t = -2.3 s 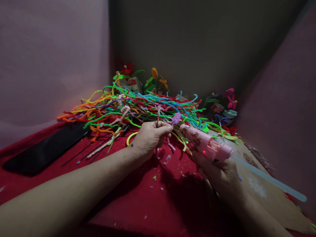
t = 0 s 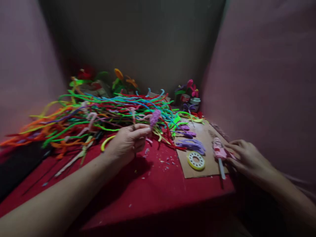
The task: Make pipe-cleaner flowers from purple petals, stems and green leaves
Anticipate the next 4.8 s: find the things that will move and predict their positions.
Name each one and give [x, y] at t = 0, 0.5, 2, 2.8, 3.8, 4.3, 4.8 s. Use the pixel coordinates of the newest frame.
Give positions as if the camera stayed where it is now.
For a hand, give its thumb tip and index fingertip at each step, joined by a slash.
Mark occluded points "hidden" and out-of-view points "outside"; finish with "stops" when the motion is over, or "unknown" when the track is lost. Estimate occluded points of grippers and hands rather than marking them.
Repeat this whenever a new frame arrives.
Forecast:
thin wire flower stem with pale stamens: [134, 128] [136, 136] [145, 133] [146, 135] [146, 138] [145, 135] [148, 135]
purple pipe-cleaner petal: [155, 118] [161, 126] [163, 123] [164, 124] [164, 123] [161, 123] [160, 126]
left hand: [151, 132]/[148, 131] [156, 139]/[154, 145] [150, 130]/[152, 130] [153, 135]/[151, 137] [154, 134]/[151, 140] [152, 131]/[150, 138] [154, 133]/[153, 137]
right hand: [222, 154]/[219, 149] [157, 140]/[157, 137] [153, 130]/[156, 131] [152, 133]/[155, 131] [153, 132]/[156, 129] [167, 122]/[168, 124] [164, 122]/[165, 125]

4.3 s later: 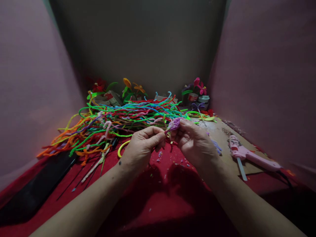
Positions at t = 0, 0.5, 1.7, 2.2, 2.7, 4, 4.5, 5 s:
pink hot glue gun: [244, 154] [244, 154] [244, 154] [244, 154] hidden [238, 149] [257, 142] [233, 135]
thin wire flower stem with pale stamens: [160, 138] [163, 137] [157, 141] [157, 135] [161, 143] [160, 139] [159, 139] [135, 128]
purple pipe-cleaner petal: [174, 124] [174, 127] [168, 117] [162, 114] [163, 113] [166, 114] [166, 113] [136, 95]
purple pipe-cleaner petal: [195, 127] [195, 127] [195, 127] [207, 117] [179, 120] [178, 127] [174, 127] [142, 106]
left hand: [166, 133]/[165, 140] [168, 135]/[168, 139] [161, 130]/[161, 130] [157, 127]/[159, 128] [158, 127]/[162, 125] [161, 131]/[159, 132] [159, 129]/[158, 132] [133, 112]/[133, 115]
right hand: [181, 123]/[182, 124] [178, 123]/[178, 126] [199, 129]/[198, 126] [207, 116]/[205, 116] [185, 116]/[184, 113] [250, 154]/[236, 138] [251, 148]/[246, 135] unknown

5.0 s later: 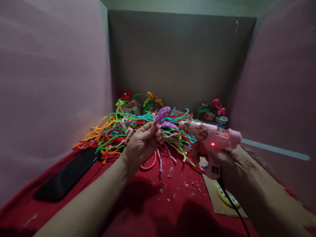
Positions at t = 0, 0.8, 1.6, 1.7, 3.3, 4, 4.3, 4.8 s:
pink hot glue gun: [257, 168] [201, 143] [202, 144] [202, 145] [260, 174] [267, 182] stops
thin wire flower stem with pale stamens: [158, 142] [159, 146] [158, 148] [158, 148] [163, 142] [170, 151] [178, 159] [177, 154]
purple pipe-cleaner petal: [163, 114] [168, 120] [169, 120] [169, 121] [171, 119] [178, 126] [183, 131] [183, 130]
purple pipe-cleaner petal: [169, 125] [168, 131] [169, 131] [170, 131] [174, 132] [181, 137] [189, 142] [200, 141]
left hand: [158, 127]/[158, 130] [161, 130]/[162, 134] [161, 131]/[163, 133] [161, 131]/[163, 134] [163, 131]/[166, 135] [172, 139]/[171, 142] [176, 144]/[176, 145] [178, 143]/[179, 145]

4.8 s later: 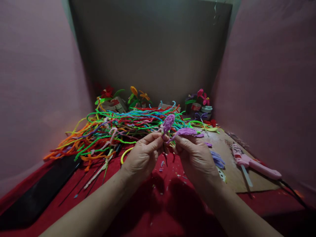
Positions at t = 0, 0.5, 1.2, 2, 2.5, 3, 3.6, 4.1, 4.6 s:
thin wire flower stem with pale stamens: [164, 148] [163, 147] [164, 152] [165, 155] [169, 158] [168, 160] [165, 156] [166, 158] [165, 155]
purple pipe-cleaner petal: [168, 122] [169, 124] [166, 125] [165, 127] [166, 130] [165, 130] [159, 124] [162, 127] [161, 129]
purple pipe-cleaner petal: [186, 132] [181, 135] [180, 129] [180, 132] [180, 132] [178, 132] [172, 124] [173, 129] [170, 129]
purple pipe-cleaner petal: [199, 135] [199, 135] [199, 135] [199, 135] [199, 135] [199, 135] [199, 135] [199, 135] [206, 129]
left hand: [165, 138]/[166, 139] [166, 140]/[165, 138] [168, 142]/[166, 140] [169, 144]/[167, 143] [171, 147]/[169, 148] [173, 149]/[170, 149] [169, 138]/[168, 139] [171, 141]/[170, 141] [168, 140]/[164, 142]
right hand: [175, 137]/[176, 139] [169, 139]/[169, 138] [169, 140]/[172, 138] [170, 142]/[175, 138] [171, 145]/[177, 141] [171, 148]/[178, 142] [208, 131]/[203, 131] [208, 143]/[207, 144] [209, 130]/[210, 127]

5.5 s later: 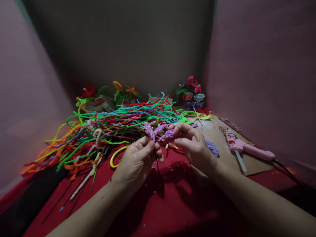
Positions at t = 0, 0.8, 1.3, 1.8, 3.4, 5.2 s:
pink hot glue gun: [242, 146] [237, 142] hidden hidden [184, 126] [228, 132]
thin wire flower stem with pale stamens: [157, 159] [157, 156] [154, 157] [145, 154] stops
purple pipe-cleaner petal: [149, 130] [149, 126] [148, 128] [130, 122] [134, 123] [133, 121]
purple pipe-cleaner petal: [159, 130] [161, 125] [158, 127] [141, 119] [144, 121] [144, 117]
purple pipe-cleaner petal: [168, 134] [169, 129] [165, 130] [149, 121] [147, 124] [150, 121]
left hand: [160, 142]/[157, 143] [157, 141]/[153, 140] [156, 140]/[154, 141] [139, 131]/[138, 133] [143, 133]/[142, 134] [140, 131]/[140, 132]
right hand: [175, 141]/[176, 136] [249, 149]/[240, 134] unknown

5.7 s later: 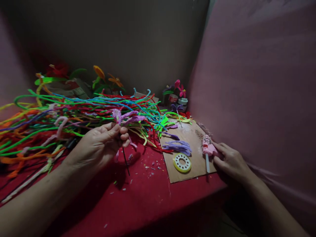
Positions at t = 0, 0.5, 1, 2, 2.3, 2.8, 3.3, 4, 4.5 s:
thin wire flower stem with pale stamens: [124, 153] [126, 163] [125, 163] [131, 150] [130, 152] [132, 148] [138, 157] [139, 149] [143, 148]
purple pipe-cleaner petal: [117, 116] [119, 119] [124, 124] [131, 124] [128, 126] [128, 126] [132, 140] [129, 136] [133, 143]
purple pipe-cleaner petal: [129, 115] [132, 118] [138, 124] [142, 127] [140, 127] [141, 127] [147, 139] [146, 131] [144, 128]
purple pipe-cleaner petal: [136, 119] [143, 122] [157, 126] [154, 136] [152, 139] [154, 143] [158, 150] [158, 147] [160, 141]
left hand: [121, 128]/[121, 129] [126, 133]/[125, 136] [131, 138]/[135, 138] [135, 146]/[132, 144] [136, 147]/[131, 145] [134, 152]/[129, 150] [135, 170]/[133, 163] [138, 157]/[136, 160] [139, 155]/[138, 158]
right hand: [216, 154]/[209, 142] [153, 143]/[150, 140] [142, 135]/[144, 134] [136, 144]/[136, 148] [134, 146]/[136, 147] [137, 146]/[141, 147] [132, 160]/[135, 161] [135, 157]/[132, 146] [152, 143]/[150, 141]

